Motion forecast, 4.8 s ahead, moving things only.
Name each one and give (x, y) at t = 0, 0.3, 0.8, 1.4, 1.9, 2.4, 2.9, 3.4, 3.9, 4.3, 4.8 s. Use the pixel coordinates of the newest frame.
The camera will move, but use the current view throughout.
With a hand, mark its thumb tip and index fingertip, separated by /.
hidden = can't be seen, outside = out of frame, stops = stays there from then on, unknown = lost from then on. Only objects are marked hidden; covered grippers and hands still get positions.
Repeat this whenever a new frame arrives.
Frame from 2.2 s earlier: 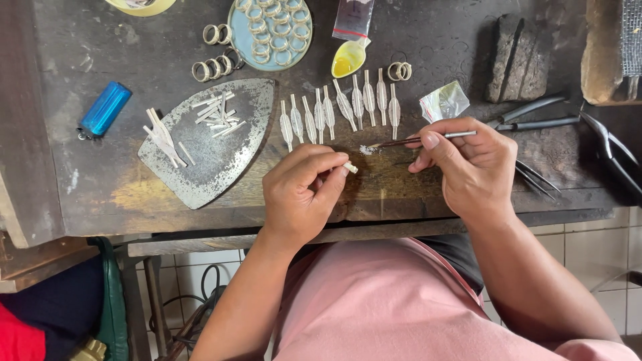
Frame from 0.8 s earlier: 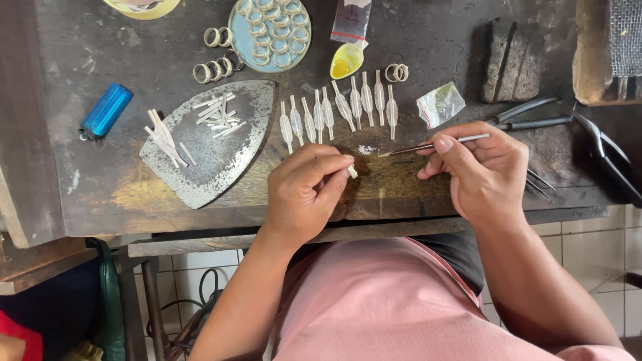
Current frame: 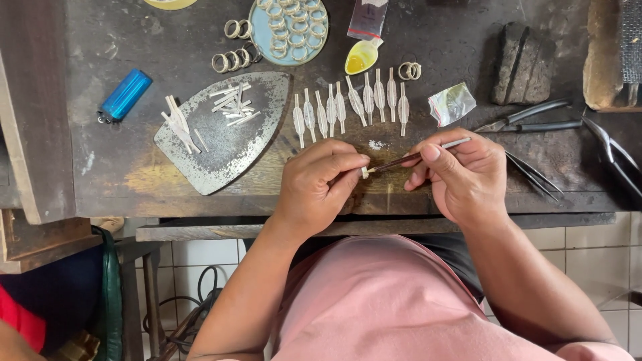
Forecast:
thin brown paintbrush with gray end: (418, 155) (419, 156) (420, 159) (426, 156) (432, 162) (420, 162) stops
left hand: (361, 164)/(370, 162) (363, 164)/(371, 162) (363, 167)/(369, 165) (362, 163)/(371, 158) (368, 177)/(362, 179) stops
right hand: (426, 149)/(421, 152) (428, 153)/(423, 151) (427, 158)/(425, 149) (436, 158)/(433, 146) (446, 157)/(436, 156) (431, 159)/(425, 154) (431, 159)/(425, 154) (432, 160)/(426, 155) (429, 163)/(425, 153) stops

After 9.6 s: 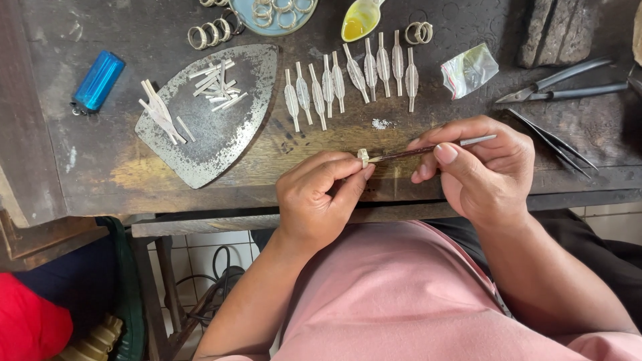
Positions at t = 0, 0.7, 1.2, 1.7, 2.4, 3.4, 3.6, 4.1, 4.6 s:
silver filigree ring: (363, 157) (364, 157) (363, 156) (363, 156) (364, 157) (361, 156) (355, 149) (352, 130) (354, 131)
thin brown paintbrush with gray end: (432, 148) (432, 150) (432, 149) (432, 149) (433, 149) (471, 80) outside outside outside
left hand: (370, 163)/(362, 168) (372, 163)/(363, 168) (370, 163)/(362, 168) (370, 163)/(364, 168) (370, 164)/(362, 169) (370, 168)/(365, 168) (363, 159)/(358, 159) (357, 139)/(347, 134) (358, 138)/(350, 127)
right hand: (439, 149)/(432, 141) (438, 150)/(431, 142) (440, 150)/(433, 142) (442, 149)/(434, 141) (440, 149)/(434, 141) (483, 75)/(472, 73) outside outside outside

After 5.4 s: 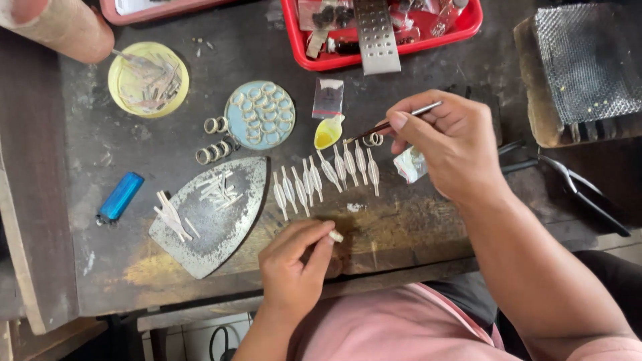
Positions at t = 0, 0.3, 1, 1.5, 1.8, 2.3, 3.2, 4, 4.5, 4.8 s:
thin brown paintbrush with gray end: (392, 121) (411, 207) (393, 219) (396, 218) (405, 210) (395, 224) (415, 214) (396, 199) stops
left hand: (329, 235)/(334, 226) (335, 231)/(343, 226) (337, 232)/(346, 230) (338, 231)/(344, 229) (343, 236)/(336, 237) (350, 242)/(341, 245) (345, 241)/(338, 244) stops
right hand: (389, 115)/(387, 115) (417, 201)/(413, 201) (396, 214)/(393, 215) (400, 212)/(394, 213) (413, 206)/(406, 206) (406, 226)/(398, 218) (423, 215)/(417, 208) (397, 195)/(395, 195) (398, 194)/(396, 194) (392, 196)/(391, 194)

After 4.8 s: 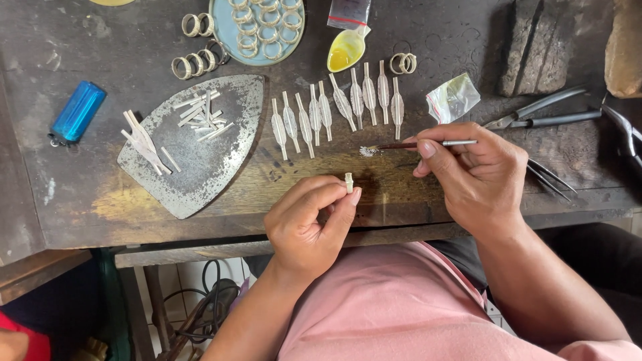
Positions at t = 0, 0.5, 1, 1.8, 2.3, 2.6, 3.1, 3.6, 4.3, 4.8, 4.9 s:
thin brown paintbrush with gray end: (423, 145) (432, 163) (423, 168) (429, 167) (424, 171) (424, 170) (424, 170) (424, 171) (425, 171) (438, 156) (437, 156)
left hand: (356, 189)/(347, 192) (356, 182)/(355, 186) (354, 180)/(353, 184) (357, 185)/(354, 184) (358, 185)/(352, 184) (357, 187)/(352, 184) (357, 185)/(352, 185) (357, 187)/(352, 186) (358, 187)/(352, 186) (353, 196)/(347, 193) (350, 201)/(342, 198)
right hand: (421, 140)/(420, 138) (444, 159)/(436, 158) (432, 165)/(424, 161) (443, 168)/(433, 157) (434, 174)/(427, 159) (433, 173)/(426, 158) (431, 174)/(426, 159) (434, 174)/(426, 159) (434, 174)/(425, 159) (452, 155)/(441, 147) (450, 155)/(441, 147)

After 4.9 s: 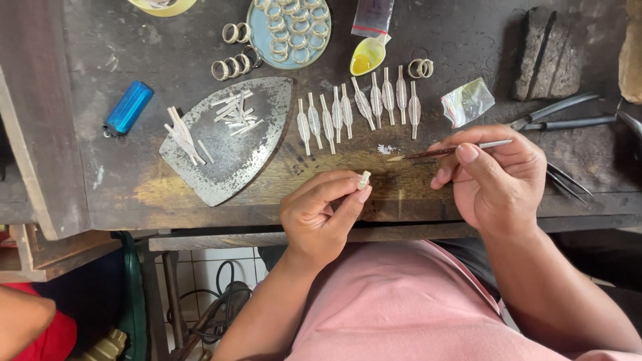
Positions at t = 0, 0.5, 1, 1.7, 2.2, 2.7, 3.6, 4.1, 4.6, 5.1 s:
silver filigree ring: (364, 179) (341, 173) (338, 173) (345, 172) (352, 168) (376, 173) (408, 185) (414, 188) (416, 188) (407, 180)
thin brown paintbrush with gray end: (449, 150) (449, 151) (450, 151) (448, 151) (451, 165) (410, 188) (436, 182) (439, 186) (442, 186) (440, 179)
left hand: (367, 189)/(359, 186) (338, 186)/(341, 179) (336, 176)/(345, 180) (342, 175)/(344, 182) (354, 184)/(349, 175) (377, 190)/(366, 175) outside unknown
right hand: (462, 148)/(453, 142) (461, 149)/(450, 143) (459, 149)/(451, 143) (457, 149)/(449, 143) (469, 157)/(453, 169) (389, 184)/(375, 181) (406, 188)/(412, 200) (412, 189)/(407, 194) (414, 188)/(409, 195) (408, 186)/(404, 186)

